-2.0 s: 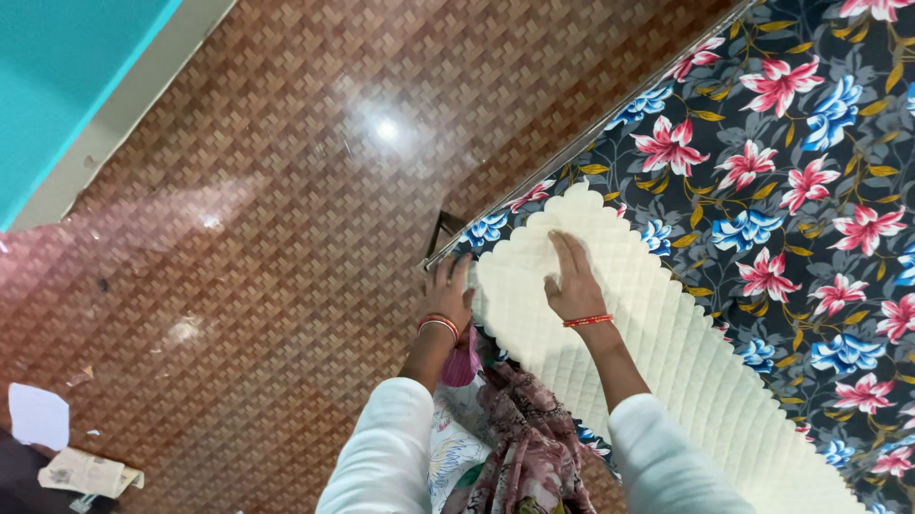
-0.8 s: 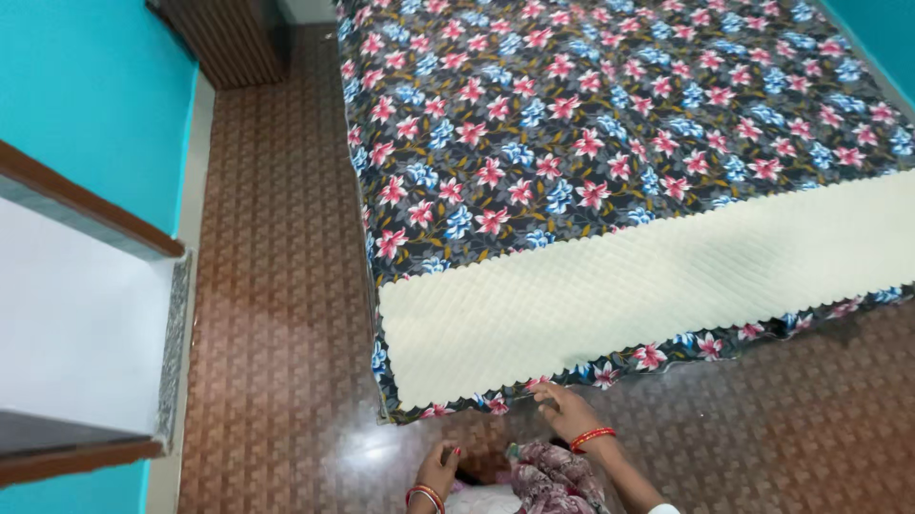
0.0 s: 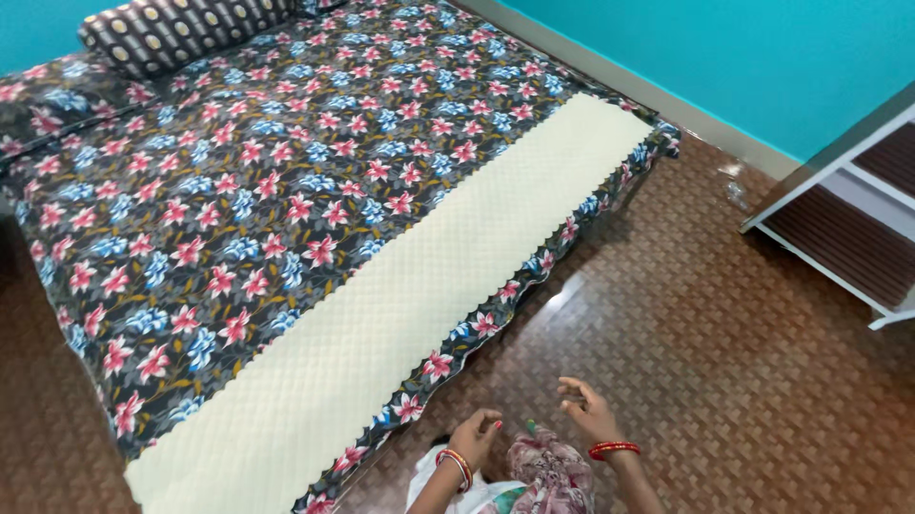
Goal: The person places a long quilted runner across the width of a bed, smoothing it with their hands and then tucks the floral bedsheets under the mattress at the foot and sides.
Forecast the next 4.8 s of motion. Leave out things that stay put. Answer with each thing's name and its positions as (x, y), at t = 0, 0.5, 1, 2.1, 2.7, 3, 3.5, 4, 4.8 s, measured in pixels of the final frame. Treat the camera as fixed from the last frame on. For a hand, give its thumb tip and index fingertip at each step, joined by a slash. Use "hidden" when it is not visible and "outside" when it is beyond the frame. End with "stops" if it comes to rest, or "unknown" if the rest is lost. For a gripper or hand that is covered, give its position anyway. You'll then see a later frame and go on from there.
cream quilted runner: (422, 278) (422, 278) (422, 278) (422, 278) (422, 278) (526, 212) (529, 218) (535, 220) (512, 228)
left hand: (498, 425)/(496, 416) (581, 318)/(578, 314) (681, 230)/(678, 229) (706, 112)/(697, 117) (647, 107)/(623, 107) (640, 103)/(604, 109) (638, 110)/(604, 114) (644, 105)/(617, 102) (609, 117)/(591, 119)
right hand: (562, 399)/(558, 374) (639, 316)/(635, 294) (721, 243)/(721, 230) (768, 76)/(757, 68) (686, 72)/(672, 71) (639, 88)/(625, 87) (606, 103)/(606, 105) (605, 109)/(605, 113) (612, 113)/(595, 109)

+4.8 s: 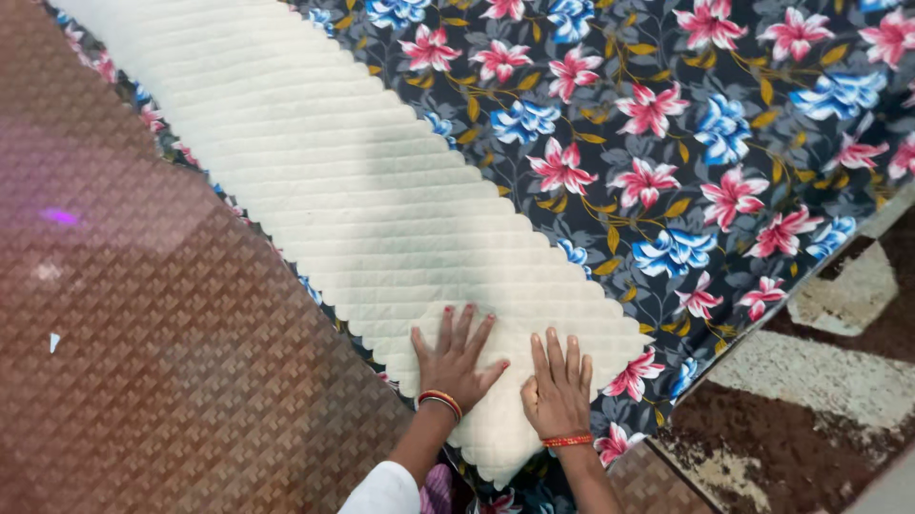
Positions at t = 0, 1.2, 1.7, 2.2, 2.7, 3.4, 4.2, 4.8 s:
cream quilted runner: (350, 186) (338, 173) (296, 154) (260, 84) (332, 67) stops
dark floral bedsheet: (686, 136) (686, 136) (686, 136) outside outside outside outside outside
left hand: (506, 367)/(493, 320) (364, 329)/(375, 282) (278, 296)/(288, 251) (204, 176)/(186, 179) (166, 168)/(174, 191) (117, 73)/(135, 82) (80, 126)/(103, 136) (81, 33)/(99, 56)
right hand: (533, 383)/(535, 339) (488, 359)/(511, 321) (398, 360)/(424, 310) (280, 253)/(295, 197) (143, 154)/(145, 109) (95, 157)/(89, 133) (102, 154)/(104, 134) (24, 8)/outside

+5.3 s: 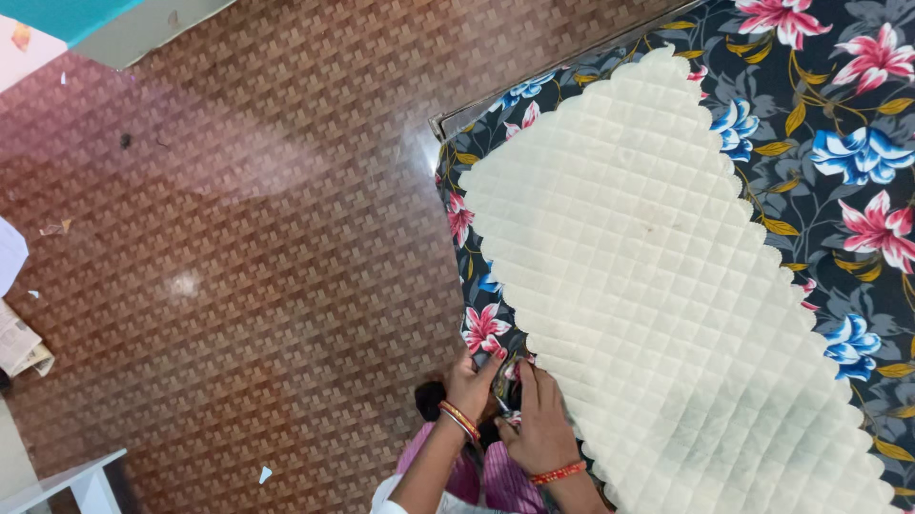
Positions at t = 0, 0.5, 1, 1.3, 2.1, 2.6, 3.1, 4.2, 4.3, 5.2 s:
cream quilted runner: (686, 336) (686, 336) (686, 336) (686, 336) (686, 336) (638, 350) (612, 353) (568, 361) (581, 348) (612, 360)
dark floral bedsheet: (836, 164) (844, 119) (837, 100) (891, 133) (908, 119) outside outside (908, 148) outside outside
left hand: (501, 353)/(500, 344) (481, 274)/(487, 275) (401, 140)/(403, 152) (401, 143)/(394, 168) (464, 134)/(442, 100) (649, 71)/(646, 7) (651, 88)/(676, 46) (675, 5)/(650, 0) outside outside
right hand: (502, 424)/(526, 361) (508, 394)/(515, 377) (475, 339)/(482, 331) (469, 324)/(476, 312) (490, 229)/(491, 207) (676, 77)/(757, 42) (656, 105)/(716, 84) (679, 66)/(740, 66) (686, 12)/(747, 17) (599, 34)/(638, 39)

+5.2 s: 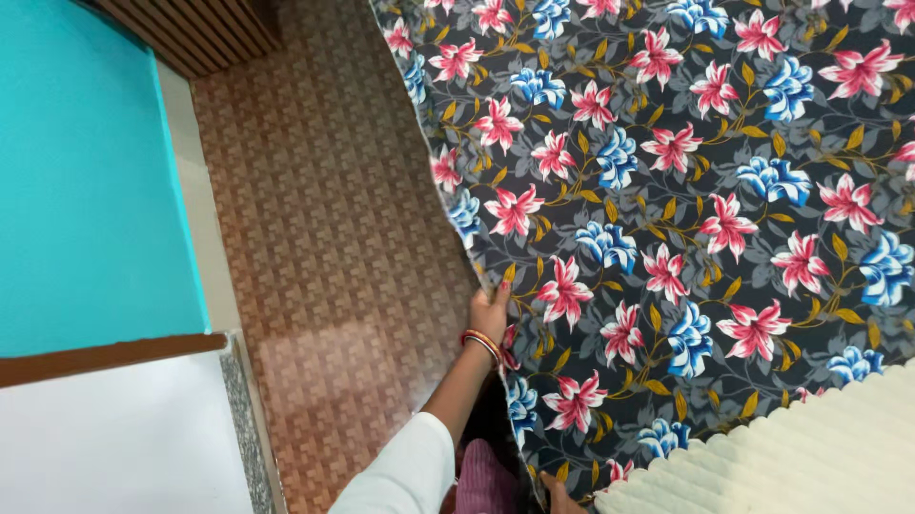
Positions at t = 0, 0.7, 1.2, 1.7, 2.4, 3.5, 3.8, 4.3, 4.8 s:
dark floral bedsheet: (686, 207) (644, 180) (586, 130) (573, 71) outside outside outside (567, 40) (601, 75)
left hand: (508, 282)/(506, 295) (475, 297)/(484, 301) (443, 139)/(450, 151) (401, 171)/(410, 180) (395, 103)/(398, 119) outside outside (343, 40)/(351, 43) (405, 107)/(432, 98)
right hand: (548, 496)/(545, 452) (478, 328)/(492, 273) (487, 333)/(485, 297) (447, 298)/(452, 282) (404, 100)/(416, 64) (377, 38)/(386, 21) (378, 38)/(391, 23) (366, 50)/(375, 45) (465, 238)/(481, 257)

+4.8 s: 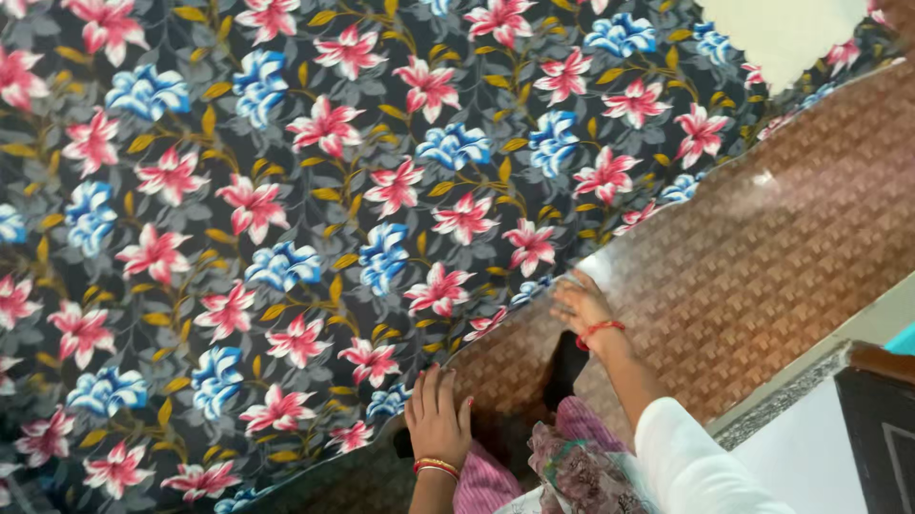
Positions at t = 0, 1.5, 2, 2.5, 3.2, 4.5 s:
cream quilted runner: (786, 31) (786, 31) (786, 31) outside outside outside
dark floral bedsheet: (343, 186) outside outside (69, 6) stops
left hand: (468, 399)/(449, 371) (726, 148)/(722, 110) (751, 99)/(726, 74) (774, 34)/(736, 44) (805, 45)/(791, 48) (840, 120)/(833, 122)
right hand: (561, 294)/(569, 272) (818, 144)/(826, 142) (881, 56)/(899, 40) (841, 19)/outside outside outside

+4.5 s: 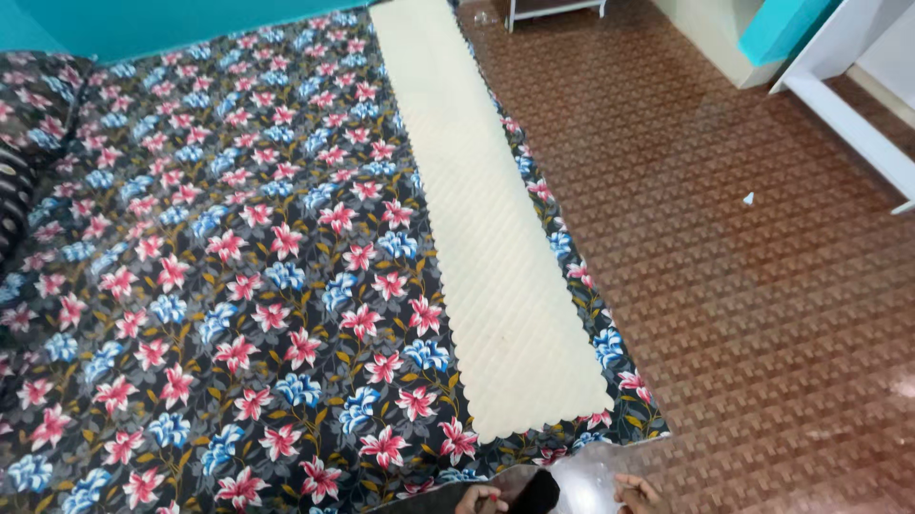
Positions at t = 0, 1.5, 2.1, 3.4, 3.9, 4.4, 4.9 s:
left hand: (503, 468)/(504, 467) (808, 314)/(808, 327) (704, 184)/(706, 190) outside outside outside outside
right hand: (607, 459)/(602, 449) (914, 306)/(898, 305) (789, 158)/(779, 162) outside outside outside outside

